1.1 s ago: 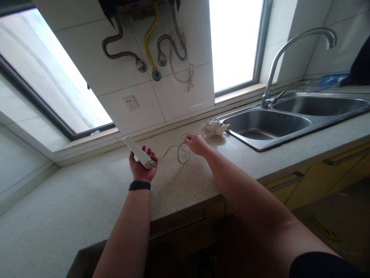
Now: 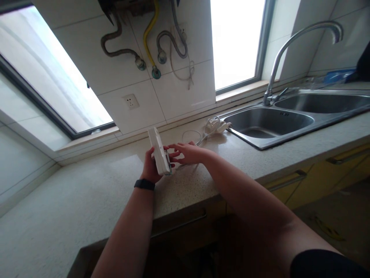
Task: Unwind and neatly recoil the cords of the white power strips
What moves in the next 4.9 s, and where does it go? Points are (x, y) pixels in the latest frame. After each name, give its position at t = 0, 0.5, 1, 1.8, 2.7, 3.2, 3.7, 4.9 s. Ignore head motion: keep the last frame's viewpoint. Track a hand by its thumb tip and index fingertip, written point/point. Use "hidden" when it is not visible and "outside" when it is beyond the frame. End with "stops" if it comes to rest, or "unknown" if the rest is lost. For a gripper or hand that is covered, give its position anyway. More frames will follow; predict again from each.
white power strip with blue sockets: (160, 151) (164, 155) (151, 151) (144, 150) (144, 146) (143, 144) (157, 130) (156, 138)
left hand: (155, 147)/(168, 148) (160, 148)/(176, 153) (144, 146)/(162, 146) (142, 145)/(154, 142) (150, 146)/(154, 145) (148, 144)/(154, 146) (146, 138)/(157, 142) (151, 140)/(155, 142)
right hand: (178, 161)/(168, 147) (174, 157)/(171, 152) (177, 152)/(176, 148) (180, 138)/(186, 144) (184, 132)/(183, 133) (167, 149)/(159, 130) (162, 135)/(166, 136) (162, 137)/(166, 141)

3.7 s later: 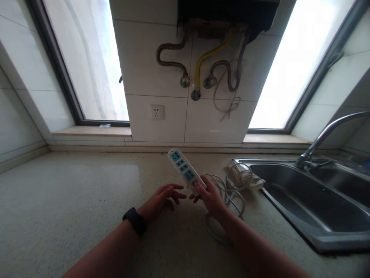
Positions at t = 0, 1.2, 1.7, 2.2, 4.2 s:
white power strip with blue sockets: (186, 171) (180, 180) (179, 181) (175, 178) (163, 183)
left hand: (174, 185)/(182, 188) (176, 183)/(177, 184) (172, 179)/(175, 183) (168, 176)/(172, 180) (157, 174)/(173, 181)
right hand: (194, 184)/(194, 181) (192, 186)/(191, 187) (191, 188)/(190, 188) (195, 183)/(191, 180) (154, 210)/(161, 192)

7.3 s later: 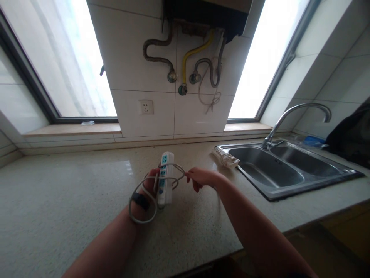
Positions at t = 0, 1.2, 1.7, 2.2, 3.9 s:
white power strip with blue sockets: (166, 179) (169, 159) (181, 159) (186, 167) (184, 188)
left hand: (160, 169)/(166, 173) (162, 162)/(156, 155) (168, 169)/(155, 155) (177, 178)/(175, 160) (172, 177)/(187, 185)
right hand: (185, 176)/(189, 184) (172, 176)/(176, 162) (188, 173)/(188, 157) (189, 181)/(183, 160) (184, 165)/(186, 173)

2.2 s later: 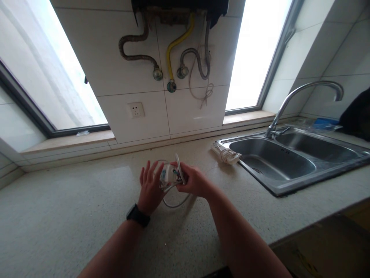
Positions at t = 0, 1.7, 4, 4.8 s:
white power strip with blue sockets: (169, 175) (168, 199) (103, 172) (101, 178)
left hand: (170, 184)/(163, 165) (160, 185)/(180, 190) (125, 176)/(114, 171) (168, 181)/(169, 176)
right hand: (179, 187)/(171, 165) (174, 170)/(179, 177) (182, 166)/(181, 173) (181, 169)/(181, 175)

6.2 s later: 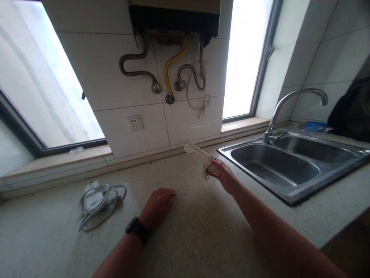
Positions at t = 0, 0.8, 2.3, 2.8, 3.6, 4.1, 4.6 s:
cream power strip with red switch: (202, 158) (173, 187) (169, 188) (169, 193) (175, 197) (172, 189) (171, 189)
left hand: (174, 198)/(176, 196) (176, 197)/(176, 188) (175, 194)/(169, 181) (165, 187)/(169, 180) (174, 194)/(181, 195) (174, 194)/(169, 180) (180, 200)/(164, 177)
right hand: (211, 162)/(209, 162) (188, 179)/(179, 194) (181, 197)/(178, 186) (182, 224)/(177, 188) (181, 223)/(188, 202) (184, 212)/(180, 190) (183, 210)/(178, 186)

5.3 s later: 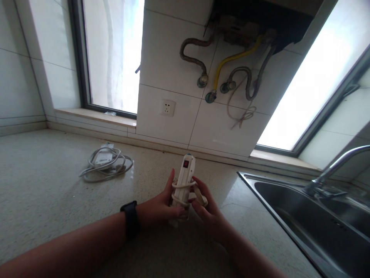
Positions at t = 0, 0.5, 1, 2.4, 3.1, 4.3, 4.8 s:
cream power strip with red switch: (183, 188) (181, 190) (183, 195) (180, 196) (179, 194) (188, 208) (169, 180)
left hand: (185, 211)/(172, 171) (180, 196)/(170, 172) (178, 193)/(184, 177) (178, 190)/(177, 180) (180, 188)/(174, 184) (180, 204)/(187, 191) (167, 172)/(177, 182)
right hand: (194, 200)/(194, 180) (192, 198)/(196, 191) (200, 185)/(203, 192) (196, 190)/(199, 193) (193, 194)/(193, 195) (252, 178)/(248, 179) (266, 184)/(264, 184)

